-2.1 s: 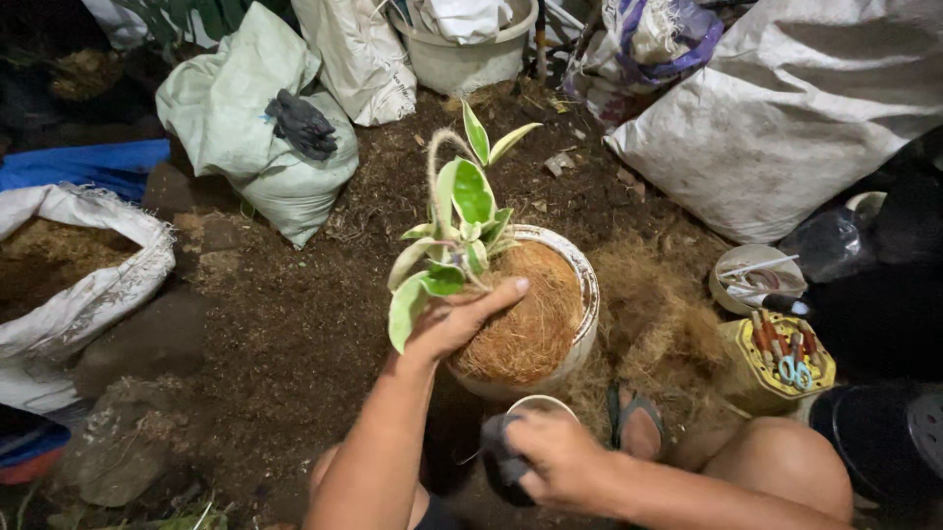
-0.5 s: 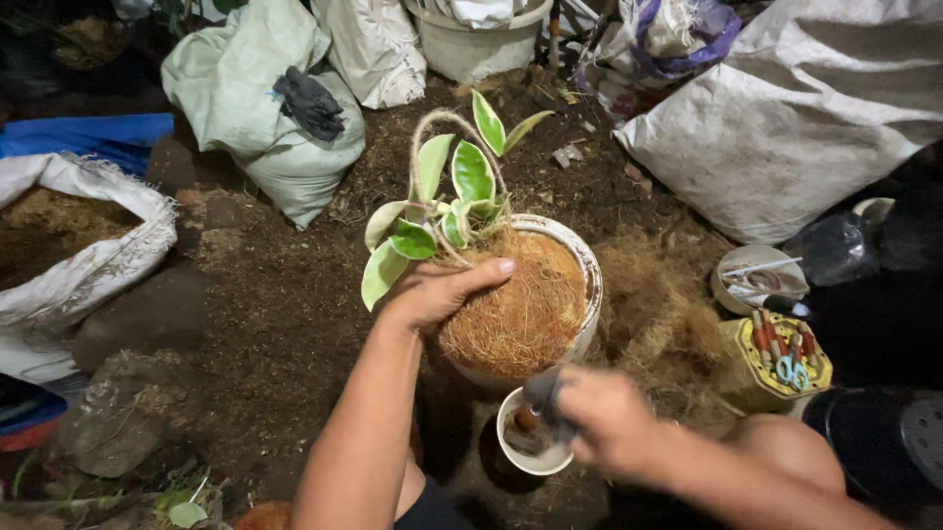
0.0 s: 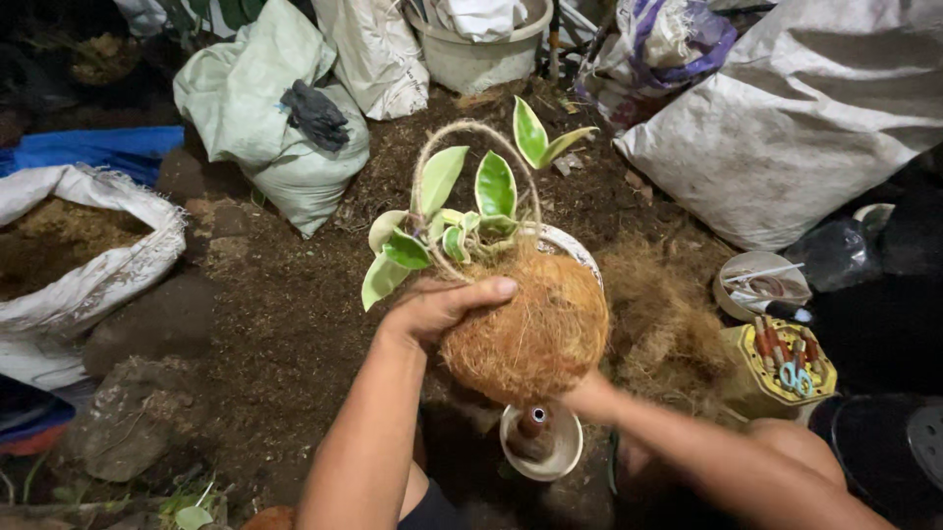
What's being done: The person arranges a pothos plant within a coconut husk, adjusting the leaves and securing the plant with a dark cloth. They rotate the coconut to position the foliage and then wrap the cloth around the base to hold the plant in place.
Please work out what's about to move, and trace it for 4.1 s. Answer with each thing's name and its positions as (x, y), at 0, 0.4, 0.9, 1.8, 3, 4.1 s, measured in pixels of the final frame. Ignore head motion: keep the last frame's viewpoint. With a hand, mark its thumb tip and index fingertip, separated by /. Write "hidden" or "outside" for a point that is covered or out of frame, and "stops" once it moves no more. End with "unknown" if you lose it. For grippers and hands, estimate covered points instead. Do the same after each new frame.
coconut husk ball with variegated plant and rope loop: (520, 317) (517, 330) (516, 321) (514, 323) (550, 364) (558, 356)
dark gray cloth: (569, 334) (584, 275) (533, 425) (540, 451) (593, 285) hidden
left hand: (506, 289)/(521, 263) (523, 323)/(509, 293) (491, 300)/(504, 264) (497, 309)/(498, 262) (509, 337)/(521, 260) (527, 343)/(551, 301)
right hand: (529, 387)/(517, 355) (579, 289)/(569, 277) (536, 429)/(522, 407) (555, 474)/(542, 451) (581, 279)/(568, 288) (562, 321)/(554, 304)

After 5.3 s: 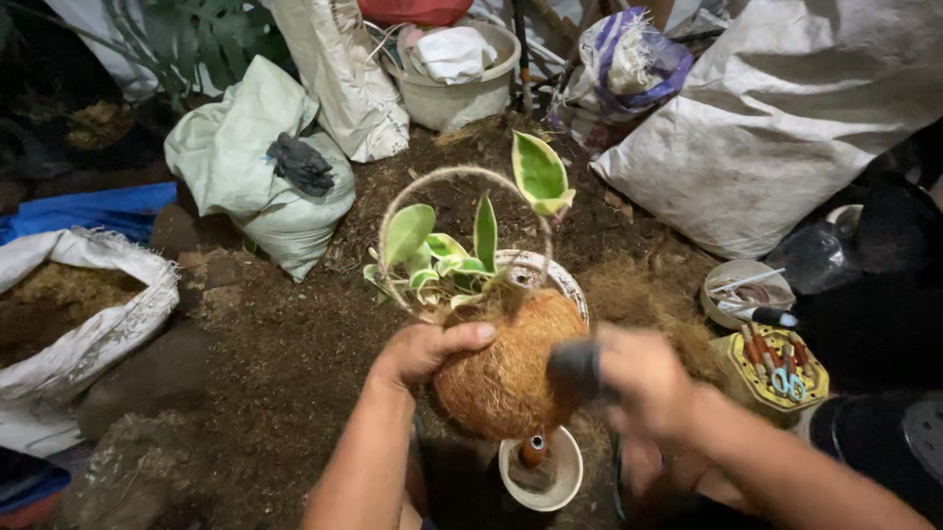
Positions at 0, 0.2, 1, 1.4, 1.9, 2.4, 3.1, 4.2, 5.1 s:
coconut husk ball with variegated plant and rope loop: (508, 353) (527, 364) (527, 355) (516, 332) (520, 336) (522, 351) (511, 351) (514, 359) (498, 350)
dark gray cloth: (576, 370) (558, 278) (555, 376) (554, 436) (565, 344) (576, 262) (570, 315) hidden hidden
left hand: (486, 337)/(491, 296) (494, 342)/(516, 302) (505, 329)/(517, 317) (504, 312)/(500, 326) (502, 312)/(504, 312) (514, 327)/(500, 337) (514, 329)/(499, 329) (471, 334)/(500, 278) (447, 319)/(478, 271)
right hand: (589, 402)/(576, 377) (558, 293)/(546, 292) (550, 300)/(544, 294) (575, 457)/(553, 444) (524, 421)/(515, 376) (569, 275)/(562, 264) (561, 322)/(556, 310) (531, 334)/(523, 325) (522, 425)/(507, 399)

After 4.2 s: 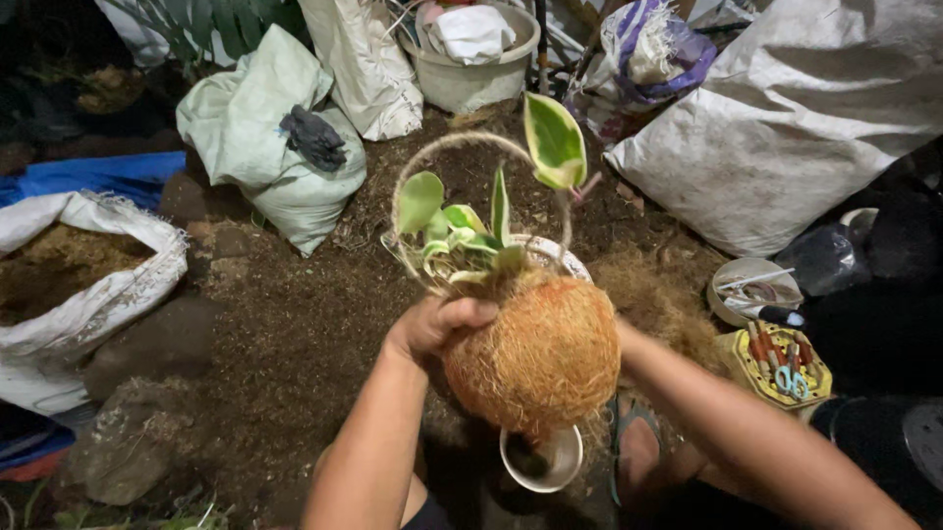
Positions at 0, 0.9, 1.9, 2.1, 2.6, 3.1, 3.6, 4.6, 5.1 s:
coconut husk ball with variegated plant and rope loop: (530, 342) (514, 331) (555, 334) (557, 341) (564, 342) (553, 340) (540, 324) (555, 365) (530, 324)
dark gray cloth: hidden hidden (616, 286) (628, 290) (632, 248) (614, 311) (595, 377) (581, 241) (586, 430)
left hand: (489, 314)/(518, 258) (465, 297)/(497, 250) (516, 282)/(520, 301) (552, 322)/(521, 292) (525, 355)/(534, 345) (530, 340)/(528, 335) (503, 335)/(514, 302) (484, 343)/(497, 309) (482, 361)/(495, 331)
right hand: (541, 318)/(533, 309) (527, 408)/(514, 381) (620, 284)/(605, 275) (627, 296)/(612, 279) (618, 259)/(611, 245) (569, 345)/(563, 348) (619, 430)/(594, 376) (578, 253)/(565, 246) (613, 459)/(592, 426)

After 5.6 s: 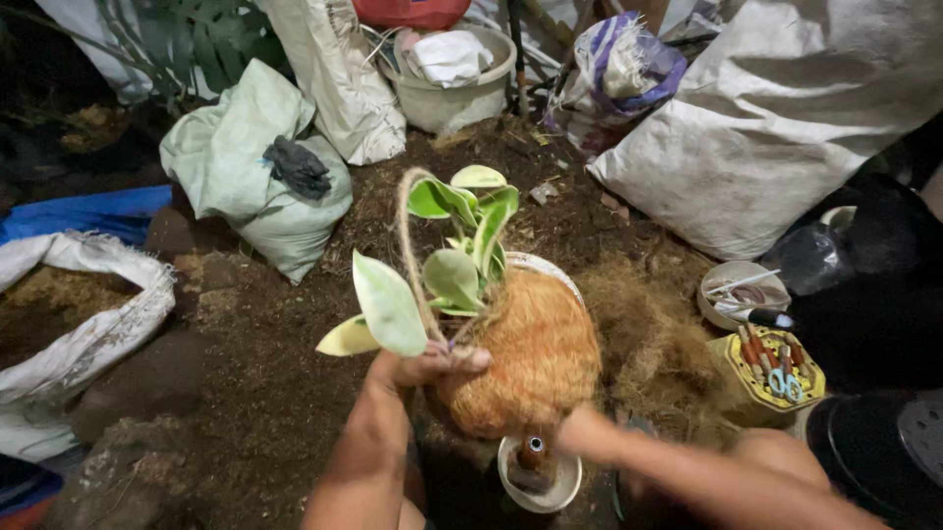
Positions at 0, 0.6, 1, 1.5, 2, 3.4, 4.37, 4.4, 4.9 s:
coconut husk ball with variegated plant and rope loop: (516, 347) (514, 355) (498, 350) (505, 335) (517, 359) (502, 359) (494, 346) (497, 345) (485, 327)
dark gray cloth: (576, 418) (576, 389) (575, 369) (529, 448) hidden hidden (570, 486) (594, 476) (502, 427)
left hand: (481, 355)/(482, 325) (472, 358)/(489, 326) (468, 352)/(472, 295) (460, 335)/(460, 281) (467, 350)/(477, 292) (433, 336)/(460, 306) (427, 347)/(461, 317) (428, 348)/(462, 319) (417, 315)/(447, 290)
right hand: (547, 435)/(516, 402) (526, 332)/(520, 331) (585, 387)/(568, 362) (525, 463)/(522, 454) (506, 307)/(496, 312) (514, 343)/(503, 334) (576, 463)/(564, 451) (600, 458)/(587, 444) (515, 437)/(505, 429)

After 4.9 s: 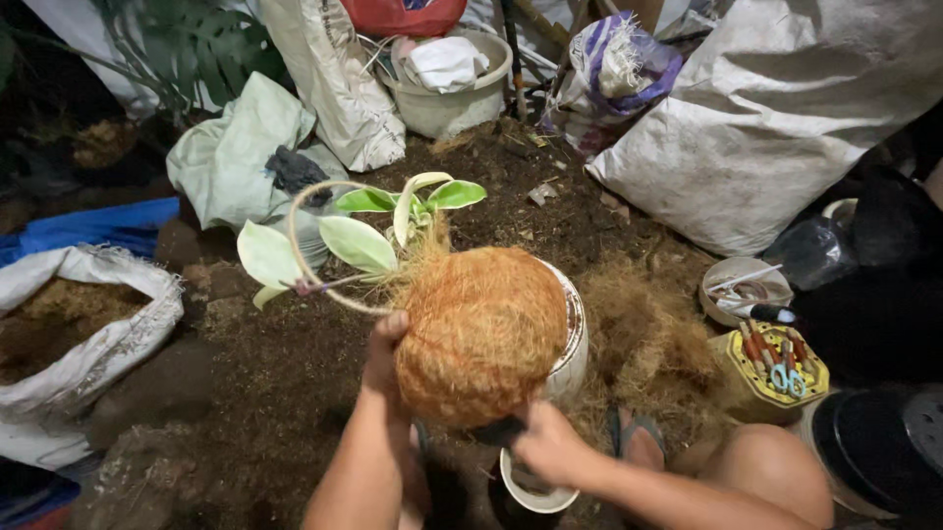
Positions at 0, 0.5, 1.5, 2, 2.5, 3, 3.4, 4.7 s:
coconut husk ball with variegated plant and rope loop: (474, 330) (482, 359) (538, 323) (510, 292) (500, 296) (520, 355) (538, 315) (529, 322)
dark gray cloth: (498, 430) (563, 326) (568, 231) (622, 321) (520, 430) (556, 263) (625, 309) (609, 290)
left hand: (405, 320)/(438, 294) (436, 338)/(477, 314) (476, 338)/(498, 297) (471, 309)/(469, 302) (429, 308)/(469, 284) (462, 364)/(502, 302) (470, 288)/(473, 263) (438, 297)/(496, 292)
right hand: (511, 440)/(501, 432) (576, 360)/(548, 324) (564, 231)/(559, 235) (611, 329)/(596, 318) (526, 434)/(521, 420) (563, 262)/(546, 256) (609, 298)/(556, 290) (591, 285)/(565, 258)

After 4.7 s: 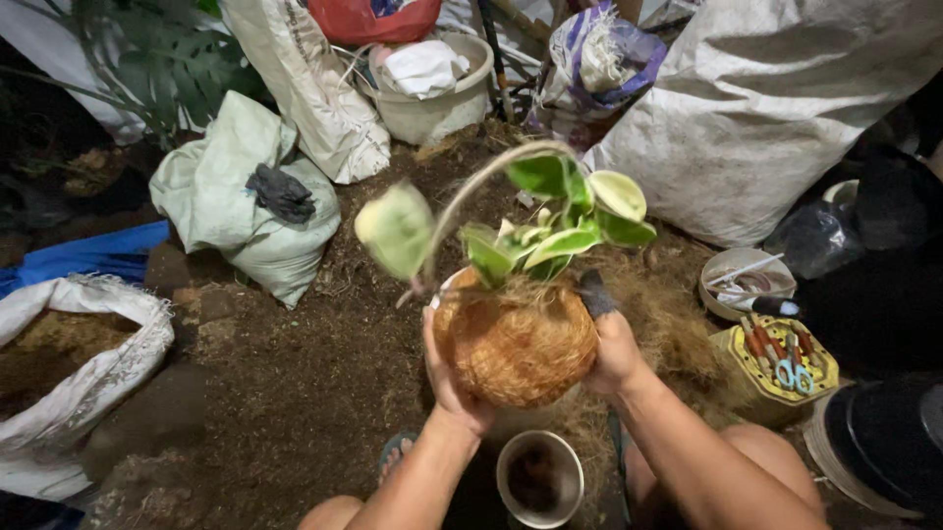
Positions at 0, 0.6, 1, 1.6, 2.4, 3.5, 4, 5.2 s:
coconut husk ball with variegated plant and rope loop: (516, 331) (509, 328) (512, 335) (502, 334) (518, 331) (521, 326) (528, 348) (528, 326)
dark gray cloth: (595, 294) (579, 340) (568, 346) (531, 357) (605, 293) (632, 301) hidden (612, 310)
left hand: (420, 311)/(483, 301) (422, 322)/(474, 303) (421, 318)/(475, 296) (425, 320)/(468, 292) (425, 310)/(479, 297) (493, 395)/(450, 275) (485, 387)/(464, 277) (454, 315)/(452, 281)
right hand: (575, 291)/(550, 263) (551, 338)/(543, 301) (540, 343)/(533, 284) (510, 351)/(517, 302) (593, 286)/(554, 284) (645, 295)/(557, 278) (616, 287)/(554, 273) (607, 298)/(556, 282)

